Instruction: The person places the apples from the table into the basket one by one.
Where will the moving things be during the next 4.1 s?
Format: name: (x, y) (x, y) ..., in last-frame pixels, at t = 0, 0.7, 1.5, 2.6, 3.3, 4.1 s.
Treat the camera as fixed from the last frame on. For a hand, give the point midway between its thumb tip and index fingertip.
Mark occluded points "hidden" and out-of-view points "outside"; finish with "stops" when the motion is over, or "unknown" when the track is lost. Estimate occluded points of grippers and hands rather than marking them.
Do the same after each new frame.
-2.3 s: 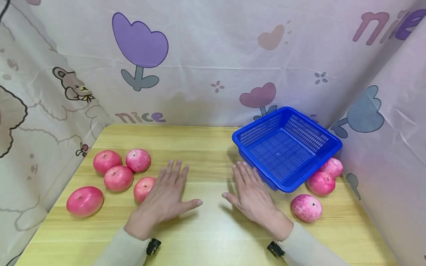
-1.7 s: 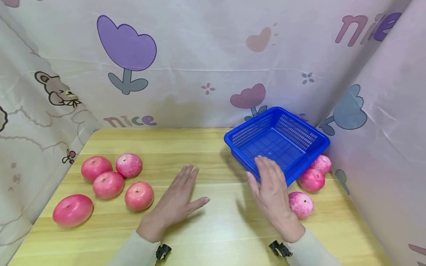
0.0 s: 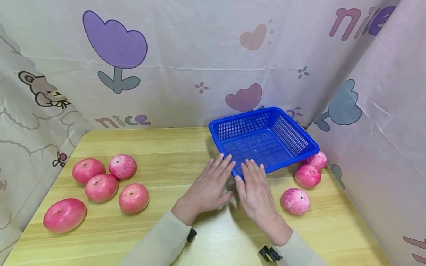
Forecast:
blue plastic basket: (264, 142) (255, 144) (223, 148) (212, 150) stops
left hand: (230, 179) (224, 179) (184, 179) (173, 171) stops
right hand: (237, 171) (267, 156) (267, 153) (256, 162) (255, 156) (256, 160)

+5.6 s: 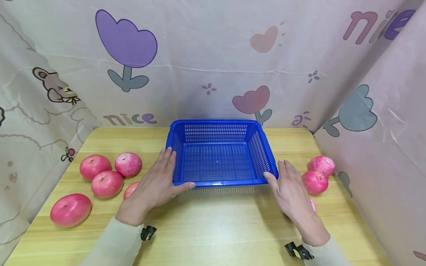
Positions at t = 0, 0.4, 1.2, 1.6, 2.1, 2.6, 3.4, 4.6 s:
mottled pink apple: (311, 205) (311, 205) (294, 208) (291, 205) (284, 194) (284, 192) (279, 156) (205, 132)
right hand: (272, 167) (284, 175) (287, 194) (289, 199) (282, 191) (283, 189) (282, 151) (200, 132)

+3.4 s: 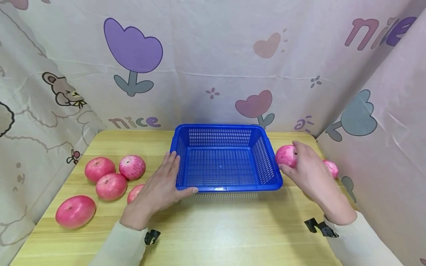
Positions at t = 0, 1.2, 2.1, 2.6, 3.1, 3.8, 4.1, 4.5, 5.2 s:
mottled pink apple: (288, 157) (211, 135) (195, 150) stops
right hand: (286, 154) (204, 135) (188, 149) (187, 149) (187, 148) (187, 147) (187, 146) (187, 146) (194, 143)

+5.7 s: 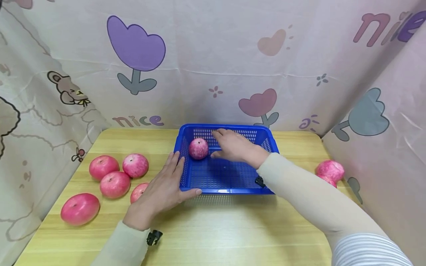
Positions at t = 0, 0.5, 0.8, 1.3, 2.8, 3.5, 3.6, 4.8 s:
red-pink apple: (328, 183) (328, 183) (328, 183) (328, 183) (313, 183) (308, 180) (308, 180) (282, 141)
right hand: (207, 143) (228, 142) (243, 144) (269, 148) (311, 180) (306, 177) (306, 177) (277, 137)

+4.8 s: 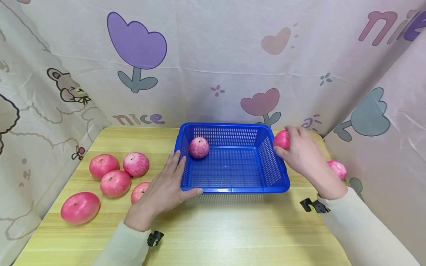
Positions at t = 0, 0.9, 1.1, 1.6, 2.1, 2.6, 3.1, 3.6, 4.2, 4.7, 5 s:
red-pink apple: (284, 141) (228, 140) (227, 144) (226, 146) stops
right hand: (280, 137) (219, 139) (218, 143) (218, 146) (218, 147) (217, 147) (217, 147) (218, 148) (218, 147) (218, 147) (220, 144)

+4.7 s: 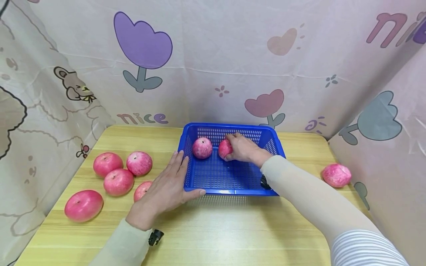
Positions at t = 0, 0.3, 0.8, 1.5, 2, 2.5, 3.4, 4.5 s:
pink and white apple: (336, 175) (336, 175) (336, 175) (336, 175) (336, 175) (336, 175) (334, 174) (326, 168)
right hand: (221, 148) (223, 145) (235, 137) (266, 129) (293, 136) (325, 147) (334, 171) (325, 162)

